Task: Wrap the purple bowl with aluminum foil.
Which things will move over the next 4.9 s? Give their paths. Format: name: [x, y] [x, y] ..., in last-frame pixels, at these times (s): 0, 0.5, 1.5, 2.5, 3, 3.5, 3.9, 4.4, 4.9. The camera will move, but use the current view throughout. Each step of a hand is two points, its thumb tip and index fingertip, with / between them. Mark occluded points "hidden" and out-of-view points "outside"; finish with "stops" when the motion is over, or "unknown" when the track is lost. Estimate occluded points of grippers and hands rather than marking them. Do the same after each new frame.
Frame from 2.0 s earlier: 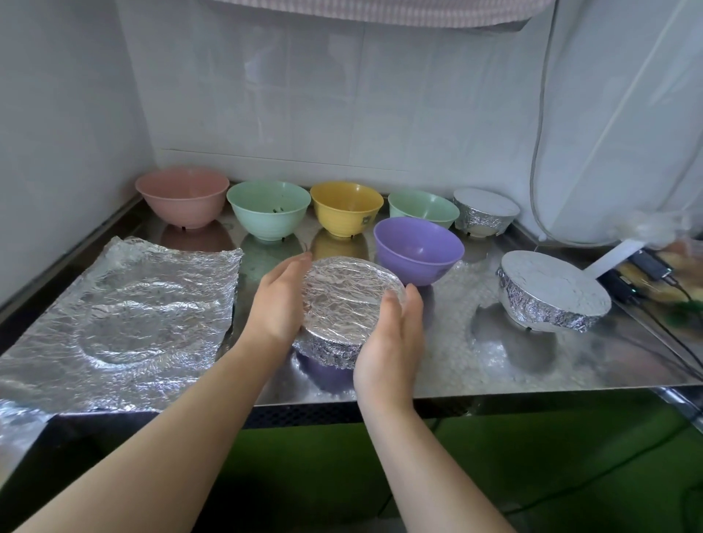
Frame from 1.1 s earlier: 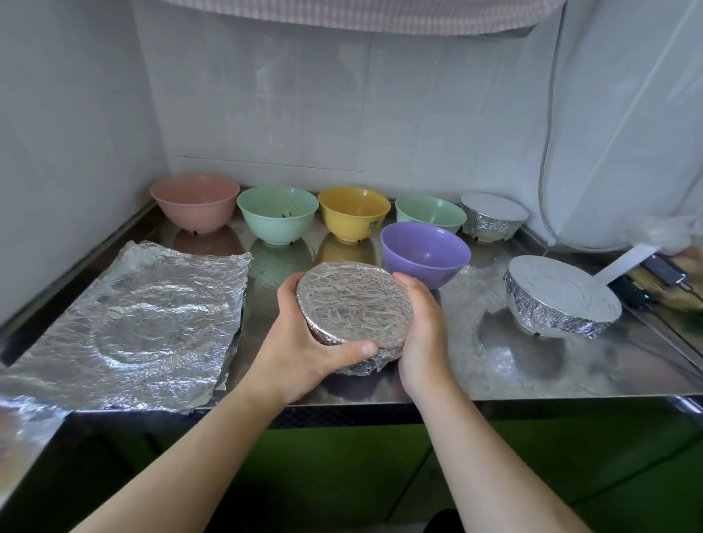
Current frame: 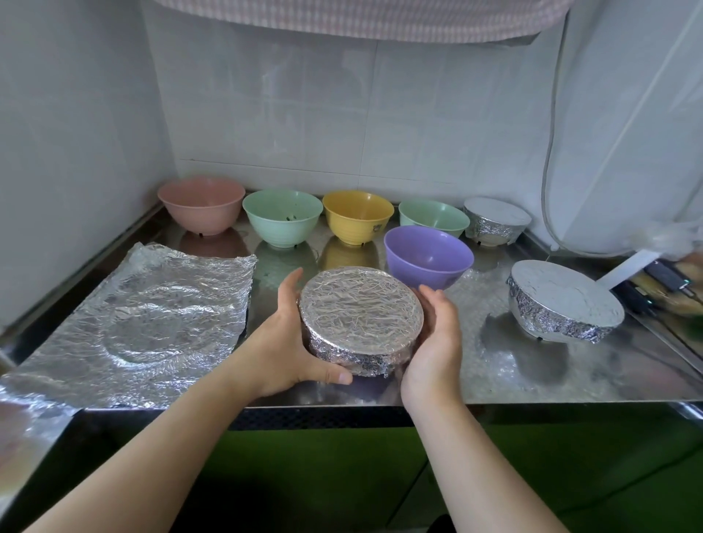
left hand: [354, 381]/[305, 266] [356, 380]/[320, 284] [314, 353]/[307, 296] [306, 271]/[320, 279] [300, 265]/[315, 268] [307, 281]/[334, 282] [304, 258]/[314, 253] [311, 280]/[336, 280] [348, 288]/[316, 269]
right hand: [428, 290]/[410, 285] [424, 292]/[399, 286] [434, 290]/[415, 280] [427, 290]/[399, 284] [436, 307]/[408, 294] [433, 302]/[401, 287] [439, 300]/[414, 284] [421, 305]/[396, 292] [417, 290]/[403, 283]

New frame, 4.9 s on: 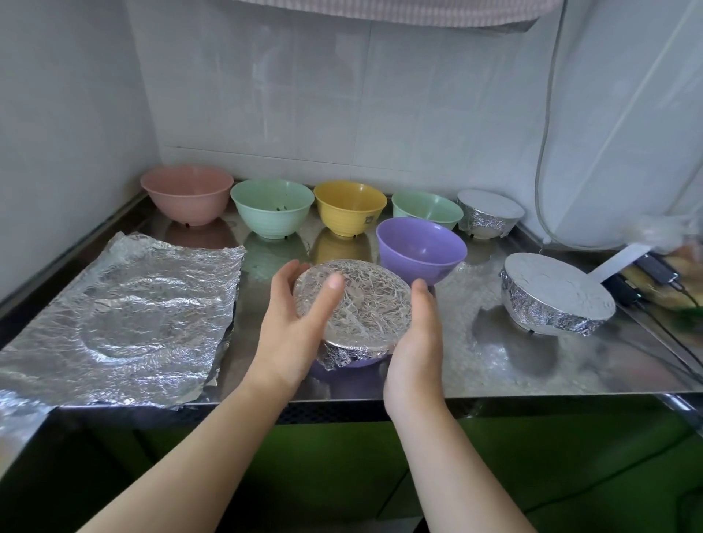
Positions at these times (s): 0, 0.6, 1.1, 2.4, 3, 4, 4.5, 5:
left hand: [338, 279]/[306, 260] [372, 370]/[301, 251] [364, 372]/[293, 252] [361, 366]/[320, 290] [320, 357]/[313, 336] [336, 361]/[312, 346] [320, 262]/[310, 248] [309, 274]/[320, 259]
right hand: [410, 282]/[396, 275] [357, 358]/[398, 275] [371, 333]/[400, 273] [408, 265]/[391, 271] [413, 272]/[395, 288] [414, 276]/[403, 290] [405, 270]/[396, 267] [404, 279]/[395, 272]

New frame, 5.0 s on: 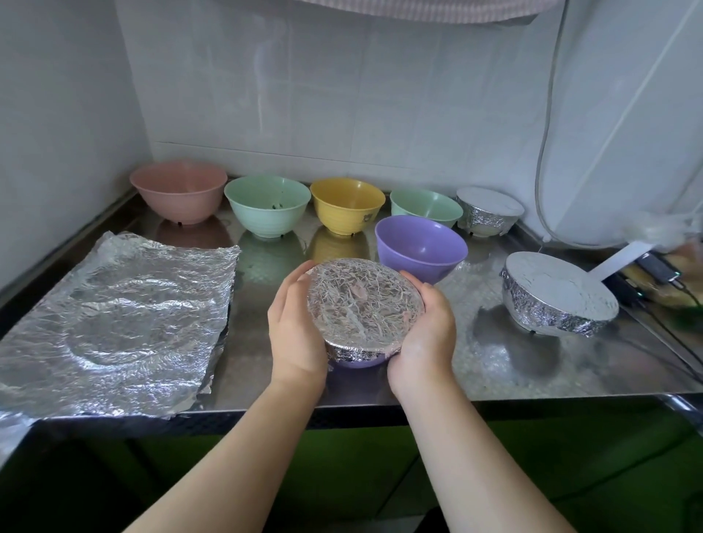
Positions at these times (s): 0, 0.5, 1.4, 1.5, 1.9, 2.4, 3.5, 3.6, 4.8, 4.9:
left hand: [306, 276]/[318, 260] [304, 275]/[313, 263] [392, 359]/[312, 265] [386, 367]/[311, 263] [392, 370]/[334, 264] [393, 378]/[295, 253] [397, 367]/[303, 252] [390, 374]/[304, 249] [380, 375]/[299, 257] [377, 374]/[294, 257]
right hand: [405, 280]/[395, 273] [413, 277]/[401, 270] [390, 263]/[375, 262] [392, 265]/[375, 265] [395, 269]/[375, 271] [401, 267]/[383, 271] [374, 251]/[356, 263] [375, 248]/[363, 265] [363, 243]/[351, 266] [368, 243]/[351, 267]

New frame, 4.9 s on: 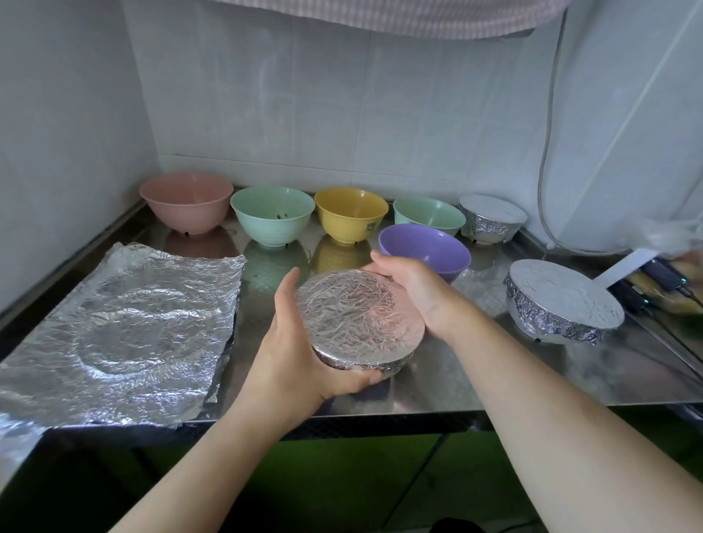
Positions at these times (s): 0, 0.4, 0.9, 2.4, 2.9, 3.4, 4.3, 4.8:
foil-covered purple bowl: [360, 323] [359, 324] [359, 323] [365, 329] [365, 326] [365, 323] [370, 325] [482, 240]
left hand: [381, 384]/[298, 267] [393, 386]/[298, 282] [378, 388]/[328, 298] [298, 292]/[322, 298] [306, 294]/[318, 282] [388, 384]/[319, 289] [326, 306]/[332, 303] [437, 210]/[446, 233]
right hand: [371, 253]/[355, 277] [408, 274]/[378, 288] [408, 275]/[379, 288] [422, 294]/[406, 285] [414, 292]/[405, 283] [381, 358]/[385, 303] [432, 313]/[410, 301] [541, 225]/[511, 230]

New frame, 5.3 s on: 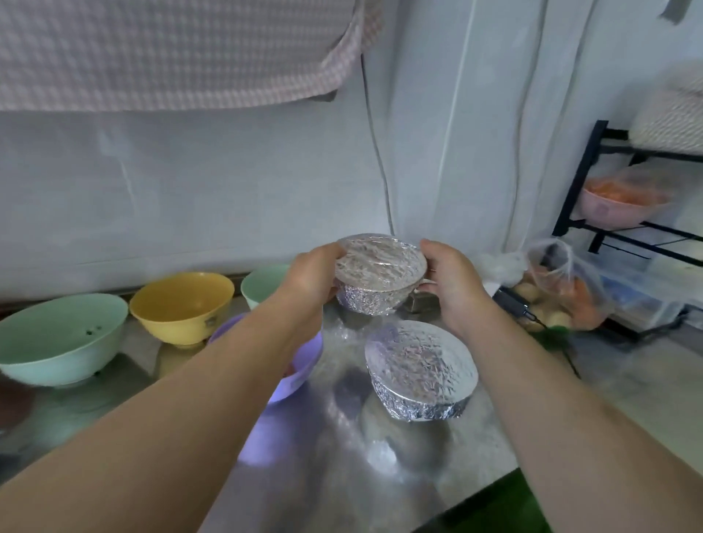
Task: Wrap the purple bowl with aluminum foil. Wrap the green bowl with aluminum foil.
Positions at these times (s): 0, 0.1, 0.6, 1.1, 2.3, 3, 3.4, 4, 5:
foil-covered purple bowl: [379, 274] [379, 275] [394, 293] [401, 302] stops
purple bowl with red food bits: [282, 363] [282, 363] [282, 363] [282, 363] [267, 349] [140, 450] [81, 493] [81, 493] hidden
aluminum foil sheet: outside outside outside outside outside outside outside outside [101, 450]
left hand: [344, 253]/[347, 261] [352, 251]/[351, 260] [367, 277]/[370, 282] [375, 286]/[376, 291] [175, 399]/[188, 405] outside outside outside outside
right hand: [418, 245]/[401, 261] [415, 249]/[398, 263] [417, 265]/[408, 279] [417, 281]/[410, 292] [286, 388]/[276, 369] [148, 505]/[163, 427] outside outside [116, 437]/[137, 481]

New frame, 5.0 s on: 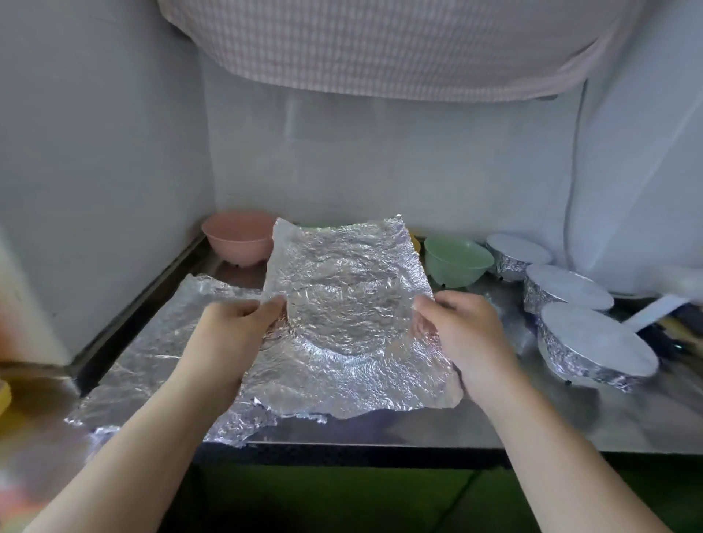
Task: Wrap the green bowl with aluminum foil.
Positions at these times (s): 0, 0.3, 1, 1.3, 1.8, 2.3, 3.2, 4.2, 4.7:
aluminum foil sheet: [349, 321] [372, 330] [363, 345] [360, 354] [366, 356] [370, 361] [368, 364] [363, 356] [366, 363]
left hand: [284, 295]/[262, 337] [313, 296]/[295, 327] [376, 299]/[354, 288] [363, 307]/[350, 288] [377, 299]/[376, 285] [368, 306]/[356, 310] [379, 302]/[370, 316] [376, 298]/[365, 303] [374, 297]/[367, 299]
right hand: [418, 298]/[424, 328] [447, 311]/[452, 340] [381, 294]/[382, 276] [374, 299]/[378, 281] [387, 304]/[383, 293] [383, 299]/[375, 285] [393, 310]/[397, 306] [386, 328]/[405, 298] [389, 303]/[382, 297]

